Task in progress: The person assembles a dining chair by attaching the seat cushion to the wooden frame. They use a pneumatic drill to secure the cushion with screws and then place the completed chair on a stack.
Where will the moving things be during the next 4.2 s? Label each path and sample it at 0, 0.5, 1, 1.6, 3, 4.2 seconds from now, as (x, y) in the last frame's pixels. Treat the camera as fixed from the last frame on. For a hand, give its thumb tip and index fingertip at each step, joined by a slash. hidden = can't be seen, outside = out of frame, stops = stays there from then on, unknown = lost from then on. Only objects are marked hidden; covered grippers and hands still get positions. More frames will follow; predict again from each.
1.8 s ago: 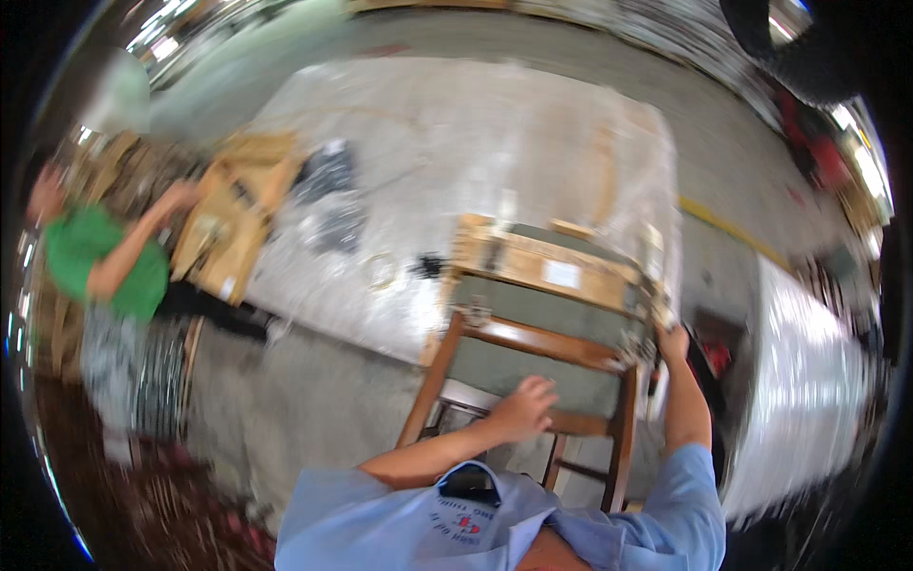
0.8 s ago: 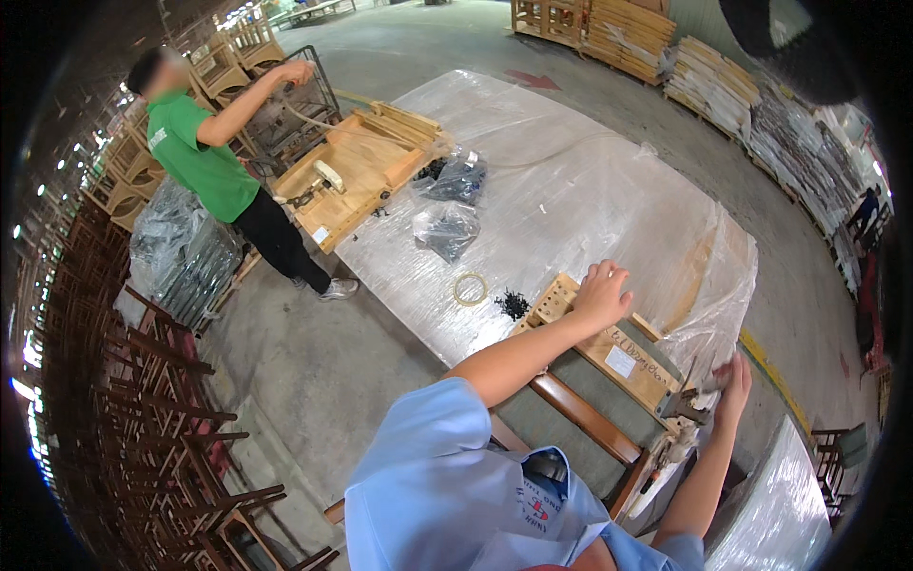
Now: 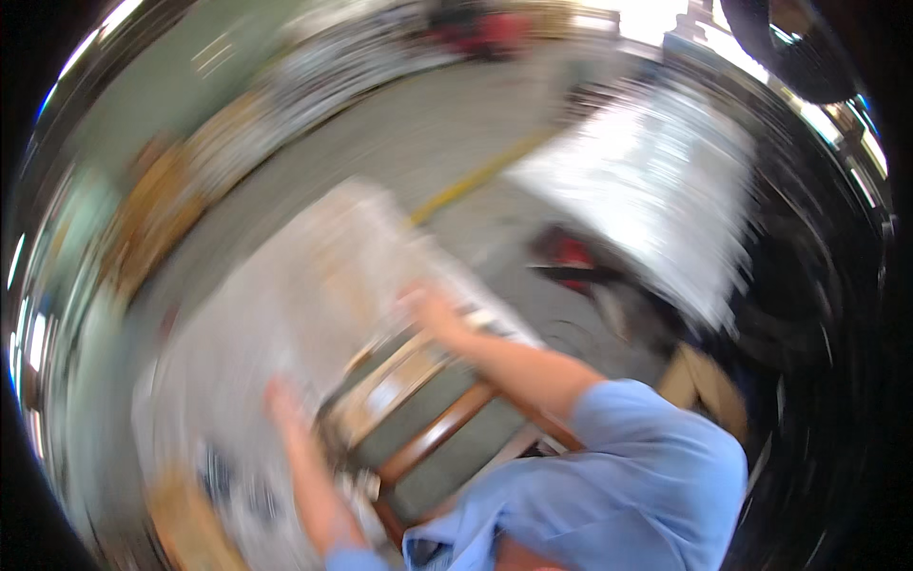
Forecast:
wooden dining chair with green padded backrest: (456, 457) (456, 457) (456, 457) (459, 456) (559, 533) (870, 366)
metal toggle clamp with white handle: (319, 418) (309, 428) (310, 433) (329, 452) (329, 452) hidden
metal toggle clamp with white handle: (435, 321) (415, 314) (427, 318) (443, 324) (443, 324) hidden
left hand: (280, 378)/(294, 381) (272, 402)/(283, 400) (274, 411)/(282, 408) (375, 494)/(379, 498) outside (826, 351)/(821, 324)
right hand: (401, 302)/(402, 296) (395, 304)/(403, 306) (243, 435)/(180, 482) (500, 370)/(505, 378) (628, 503)/(632, 490) unknown

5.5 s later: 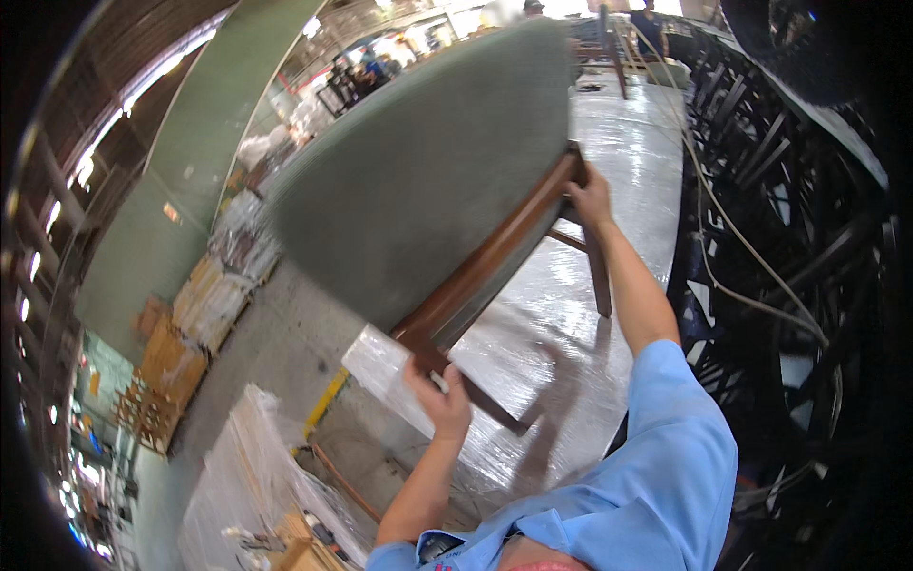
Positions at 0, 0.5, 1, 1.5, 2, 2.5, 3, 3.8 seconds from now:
wooden dining chair with green padded backrest: (485, 250) (531, 254) (536, 257) (513, 254) (511, 264) (578, 256) (499, 266) hidden
left hand: (456, 362)/(420, 348) (551, 324)/(512, 298) (529, 342)/(500, 322) (517, 328)/(512, 298) (523, 351)/(507, 336) (549, 414)/(548, 398) (505, 471)/(497, 461) outside
right hand: (569, 180)/(573, 159) (605, 160)/(614, 152) (649, 190)/(657, 187) (688, 228)/(697, 227) (684, 226)/(692, 228) (674, 214)/(682, 219) (537, 470)/(537, 482) outside

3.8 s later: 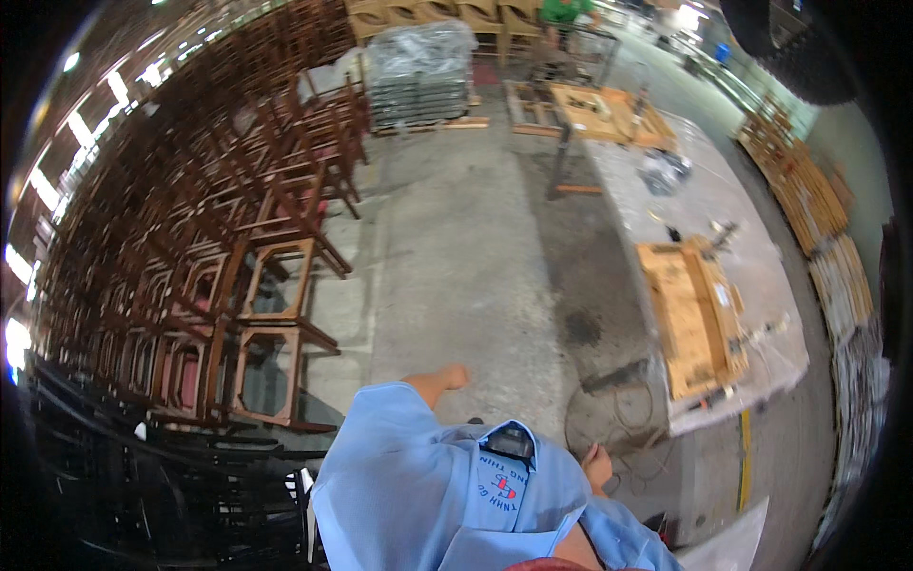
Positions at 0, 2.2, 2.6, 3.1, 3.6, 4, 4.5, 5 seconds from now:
grey-green fabric cushion: hidden hidden (407, 96) (407, 96) (407, 95) (411, 88) (423, 68) (435, 61)
left hand: (472, 385)/(467, 380) (399, 133)/(399, 136) (386, 105)/(386, 108) (395, 110)/(396, 114) (395, 102)/(396, 107) (383, 104)/(385, 107) (395, 104)/(396, 107) (408, 92)/(414, 97)
right hand: (600, 447)/(599, 456) (448, 85)/(451, 88) (439, 99)/(441, 101) (430, 97)/(432, 103) (425, 91)/(426, 98) (434, 84)/(433, 91) (436, 70)/(435, 76) (436, 65)/(437, 72)

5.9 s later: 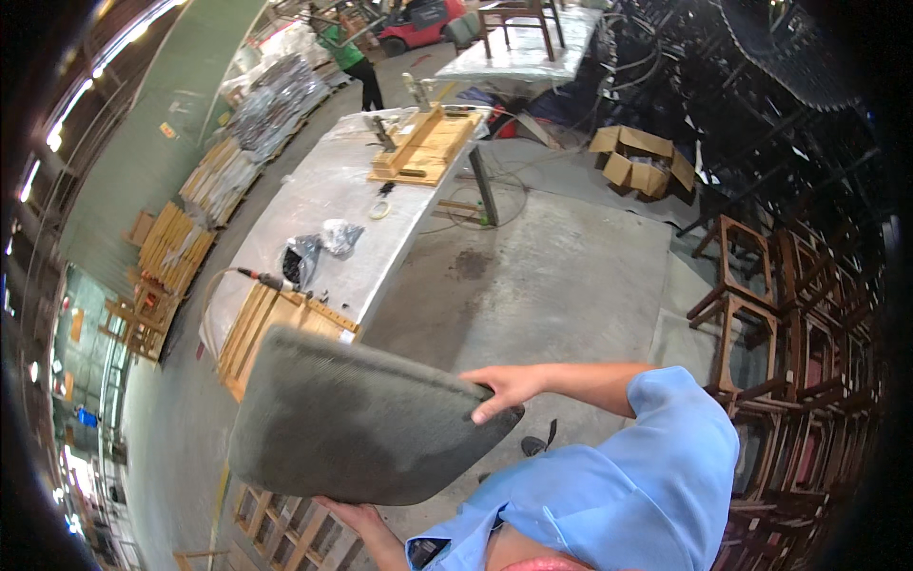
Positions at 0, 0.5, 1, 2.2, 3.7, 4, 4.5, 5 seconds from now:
grey-green fabric cushion: (364, 421) (362, 303) (311, 261) (248, 358) (230, 356) (217, 367) (176, 330) (238, 306)
left hand: (311, 497)/(316, 474) (292, 364)/(301, 357) (266, 342)/(271, 334) (247, 394)/(250, 384) (209, 401)/(227, 375) (210, 379)/(229, 365) (193, 408)/(193, 393) (159, 355)/(160, 339)
right hand: (478, 424)/(454, 399) (451, 327)/(453, 299) (409, 261)/(406, 226) (264, 346)/(244, 344) (252, 346)/(235, 340) (242, 372)/(224, 362) (230, 277)/(231, 251) (330, 313)/(326, 294)

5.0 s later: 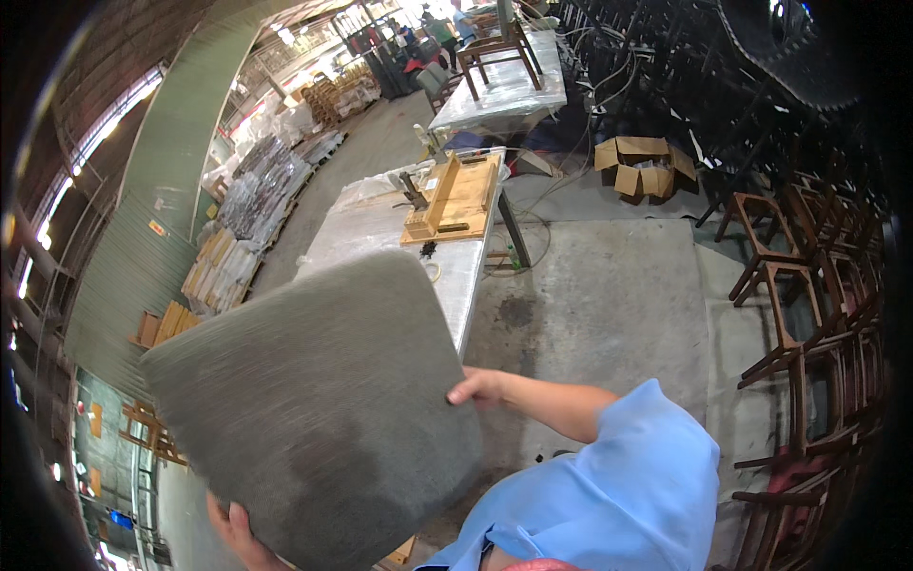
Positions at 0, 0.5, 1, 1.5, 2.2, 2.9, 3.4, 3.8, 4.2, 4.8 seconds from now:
grey-green fabric cushion: (328, 414) (423, 409) (403, 458) (346, 452) (346, 457) (346, 451) (348, 448) (354, 448) (354, 448) (346, 445)
left hand: (235, 496)/(227, 471) (329, 418)/(333, 418) (336, 484)/(340, 483) (327, 521)/(333, 517) (332, 514)/(353, 507) (337, 509)/(345, 505) (387, 506)/(386, 500) (372, 490)/(387, 491) (372, 491)/(387, 489) (348, 493)/(343, 492)
right hand: (452, 398)/(427, 377) (489, 384)/(475, 389) (428, 417)/(431, 417) (356, 437)/(363, 439) (362, 456)/(377, 463) (370, 444)/(388, 453) (382, 447)/(390, 435) (391, 443)/(401, 425) (387, 440)/(399, 429) (417, 380)/(417, 393)

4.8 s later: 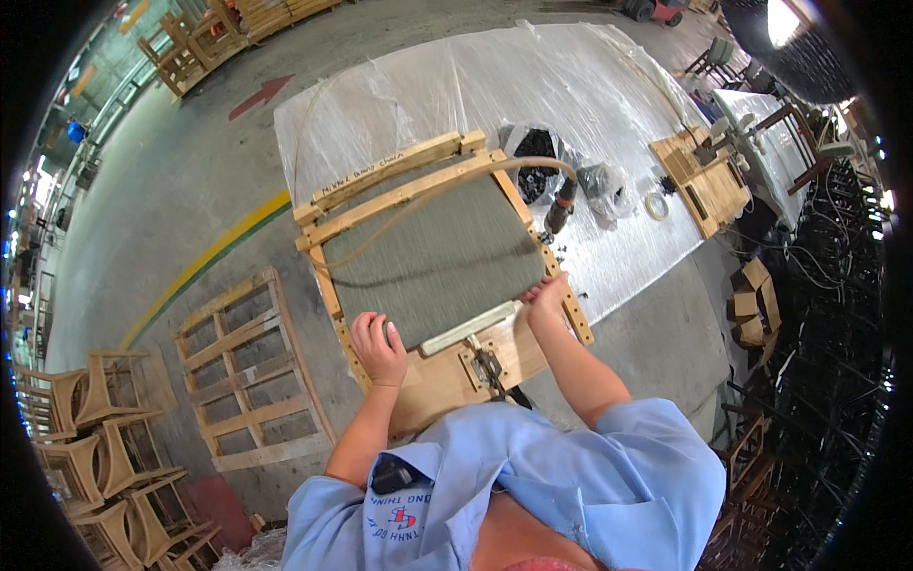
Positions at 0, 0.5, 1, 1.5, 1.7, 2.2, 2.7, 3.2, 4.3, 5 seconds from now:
toggle clamp with long white pressure bar: (476, 345) (476, 345) (477, 351) (474, 346) (475, 347) (478, 351) (477, 347) (459, 337) (467, 355) (467, 355)
left hand: (392, 325)/(384, 318) (393, 317)/(382, 303) (458, 323)/(449, 307) (462, 282)/(461, 266) (464, 285)/(462, 269) (464, 318)/(463, 288) (446, 337)/(457, 313) (448, 334)/(461, 303) (456, 312)/(450, 296) (455, 305)/(449, 297)
right hand: (560, 270)/(540, 273) (527, 254)/(533, 267) (527, 407)/(518, 406) (509, 392)/(500, 393) (497, 382)/(498, 378) (496, 378)/(493, 392) (513, 368)/(494, 376) (454, 338)/(471, 306) (521, 193)/(513, 182) (526, 191)/(525, 186)

